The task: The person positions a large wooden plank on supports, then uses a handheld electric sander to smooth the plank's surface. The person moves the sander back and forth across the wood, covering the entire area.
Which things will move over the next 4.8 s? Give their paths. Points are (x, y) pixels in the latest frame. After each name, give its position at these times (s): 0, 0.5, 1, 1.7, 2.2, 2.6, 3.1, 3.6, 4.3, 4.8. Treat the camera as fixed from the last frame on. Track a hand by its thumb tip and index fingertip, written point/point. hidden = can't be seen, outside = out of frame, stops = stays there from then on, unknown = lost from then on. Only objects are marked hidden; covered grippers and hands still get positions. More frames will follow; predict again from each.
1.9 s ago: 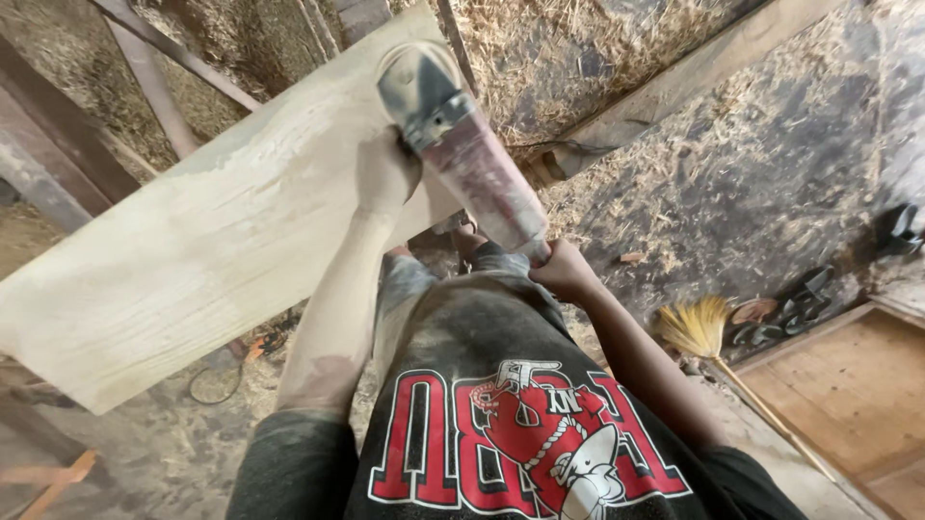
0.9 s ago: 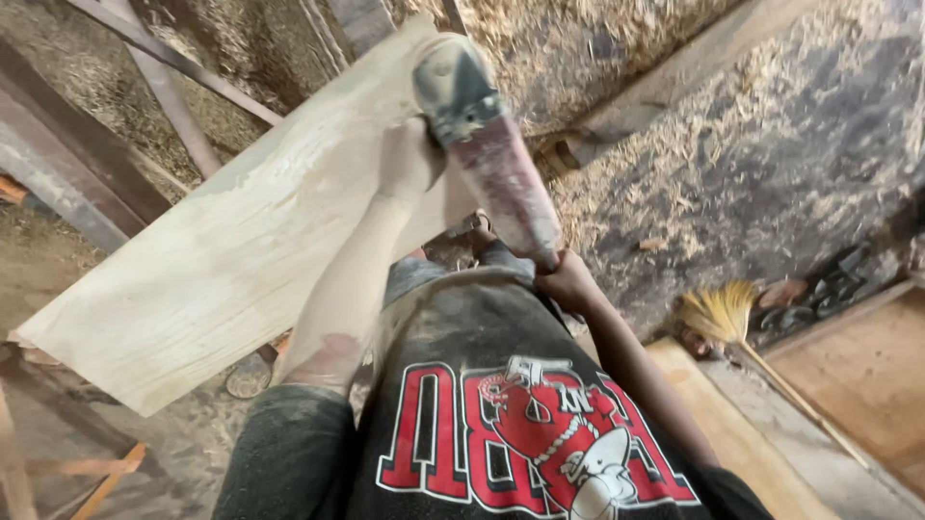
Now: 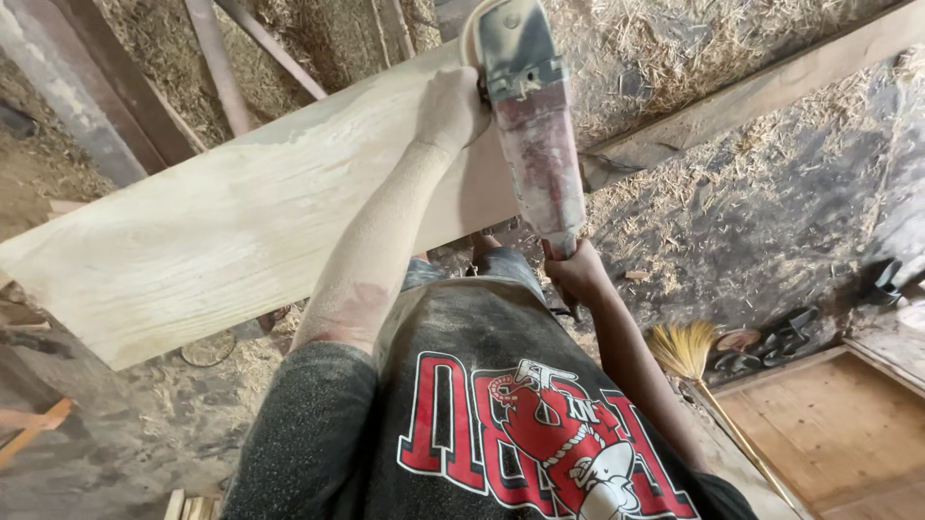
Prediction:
left hand: (489, 89)/(478, 100) (377, 105)/(377, 106) (277, 138)/(271, 147) (535, 79)/(525, 88) (548, 40)/(548, 63) (343, 114)/(332, 118) (459, 69)/(462, 72) (407, 135)/(400, 134) (425, 148)/(421, 151) (429, 212)/(416, 210)
right hand: (549, 270)/(553, 264) (498, 258)/(506, 259) (433, 254)/(443, 236) (585, 261)/(591, 257) (591, 250)/(593, 247) (482, 246)/(490, 238) (544, 257)/(550, 254) (495, 280)/(510, 275) (486, 315)/(487, 310) (488, 349)/(496, 346)

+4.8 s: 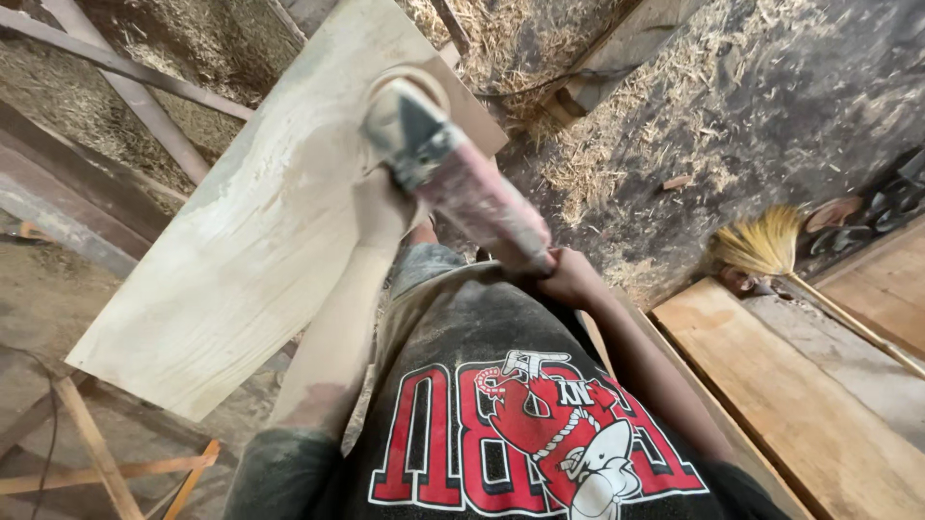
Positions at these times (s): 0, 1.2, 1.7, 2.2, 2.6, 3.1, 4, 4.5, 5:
left hand: (417, 173)/(405, 176) (393, 176)/(385, 178) (413, 191)/(401, 190) (479, 181)/(462, 183) (495, 178)/(488, 185) (479, 194)/(475, 200) (500, 125)/(497, 125) (479, 48)/(475, 62) (480, 5)/(474, 19)
right hand: (532, 283)/(540, 278) (516, 286)/(521, 277) (515, 295)/(524, 289) (563, 300)/(564, 293) (592, 293)/(598, 290) (594, 290)/(600, 279) (614, 247)/(614, 236) (598, 194)/(598, 189) (596, 176)/(598, 166)

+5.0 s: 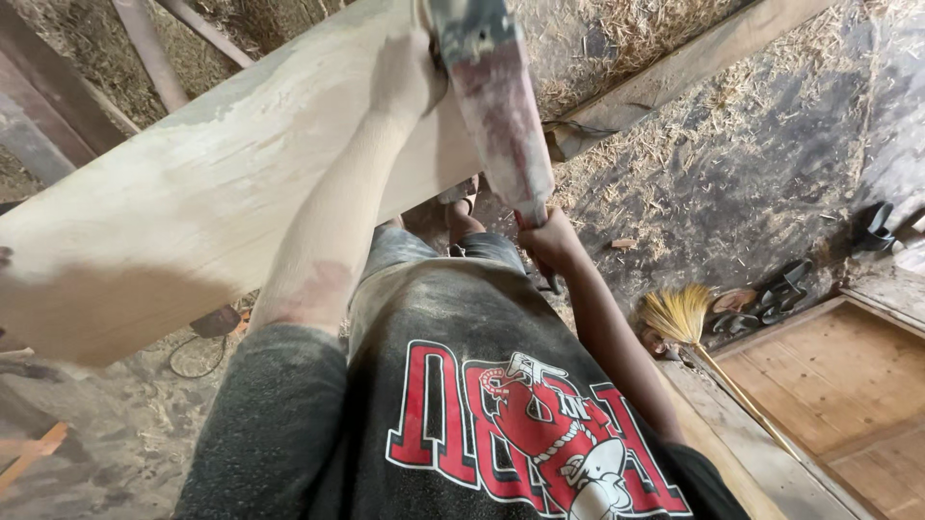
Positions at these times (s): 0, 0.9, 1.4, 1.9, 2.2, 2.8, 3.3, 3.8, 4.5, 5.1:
left hand: (447, 47)/(438, 58) (430, 177)/(428, 182) (409, 192)/(412, 191) (365, 223)/(363, 224) (362, 214)/(367, 221) (431, 159)/(438, 170) (359, 153)/(358, 155) (299, 205)/(296, 210) (507, 180)/(504, 187) (410, 154)/(408, 157)
right hand: (522, 242)/(526, 232) (529, 307)/(532, 305) (525, 306)/(531, 293) (509, 294)/(525, 287) (503, 297)/(520, 284) (537, 298)/(542, 300) (487, 286)/(495, 282) (462, 309)/(473, 285) (586, 321)/(589, 309) (532, 291)/(536, 277)

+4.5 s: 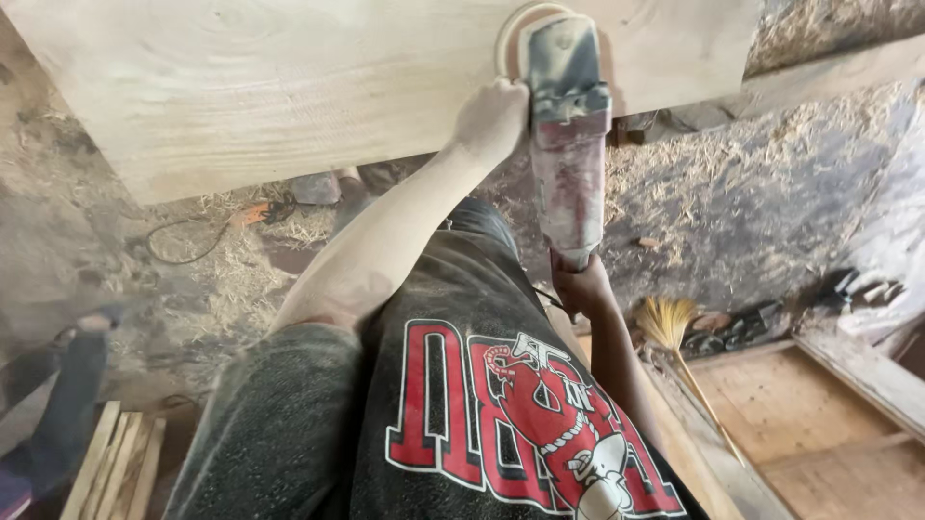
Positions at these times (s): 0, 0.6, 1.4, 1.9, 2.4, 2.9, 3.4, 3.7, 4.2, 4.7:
left hand: (523, 98)/(517, 106) (435, 35)/(431, 40) (400, 60)/(391, 55) (498, 48)/(489, 63) (454, 78)/(449, 86) (351, 103)/(350, 109) (284, 130)/(276, 137) (333, 145)/(320, 138) (355, 133)/(350, 141) (392, 91)/(383, 104)
right hand: (555, 271)/(561, 261) (514, 225)/(521, 214) (498, 227)/(515, 210) (537, 246)/(537, 241) (502, 260)/(506, 259) (446, 248)/(454, 257) (434, 248)/(439, 243) (453, 270)/(464, 256) (451, 278)/(458, 268) (461, 270)/(464, 262)

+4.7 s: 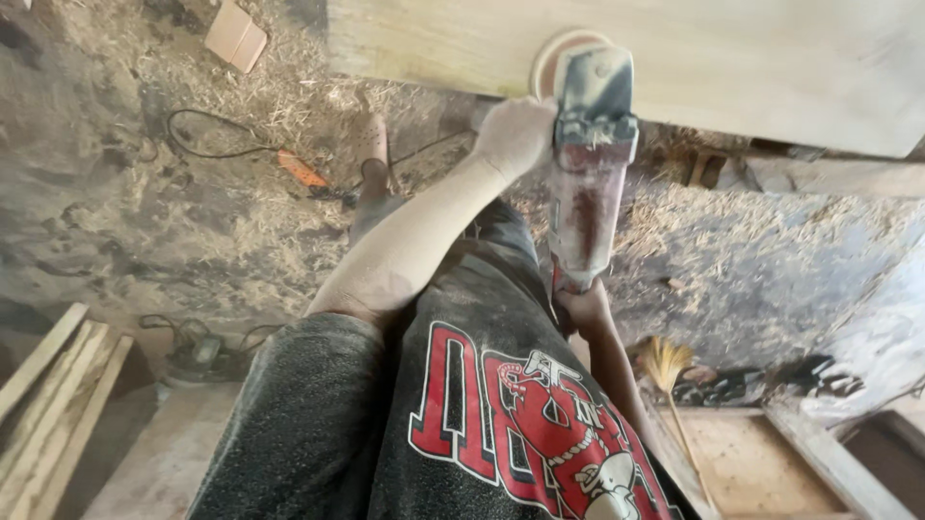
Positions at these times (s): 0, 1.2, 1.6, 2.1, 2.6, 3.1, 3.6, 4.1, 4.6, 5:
left hand: (558, 116)/(541, 124) (464, 150)/(455, 146) (557, 132)/(544, 135) (523, 86)/(511, 90) (406, 81)/(398, 90) (503, 112)/(481, 106) (537, 82)/(528, 89) (415, 55)/(415, 58) (545, 116)/(522, 112) (625, 111)/(610, 120)
right hand: (558, 292)/(561, 285) (519, 292)/(529, 289) (550, 297)/(553, 299) (528, 267)/(528, 261) (489, 246)/(496, 237) (529, 270)/(531, 268) (536, 263)/(535, 261) (493, 233)/(510, 236) (549, 276)/(550, 272) (576, 288)/(574, 290)

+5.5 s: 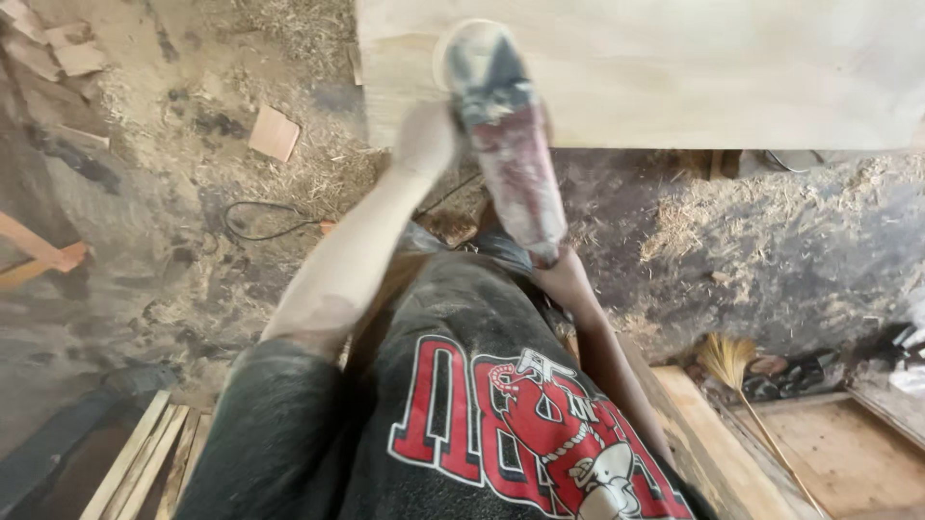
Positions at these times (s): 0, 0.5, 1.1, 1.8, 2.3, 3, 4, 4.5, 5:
left hand: (464, 112)/(461, 127) (444, 120)/(441, 124) (500, 127)/(482, 135) (427, 119)/(419, 125) (525, 127)/(505, 136) (429, 122)/(425, 122) (425, 130)/(417, 133) (532, 158)/(511, 158) (485, 165)/(482, 150)
right hand: (532, 265)/(537, 249) (521, 269)/(532, 265) (545, 278)/(551, 262) (512, 265)/(527, 263) (547, 284)/(549, 284) (520, 266)/(528, 263) (519, 266)/(526, 263) (554, 299)/(559, 297) (546, 298)/(559, 294)

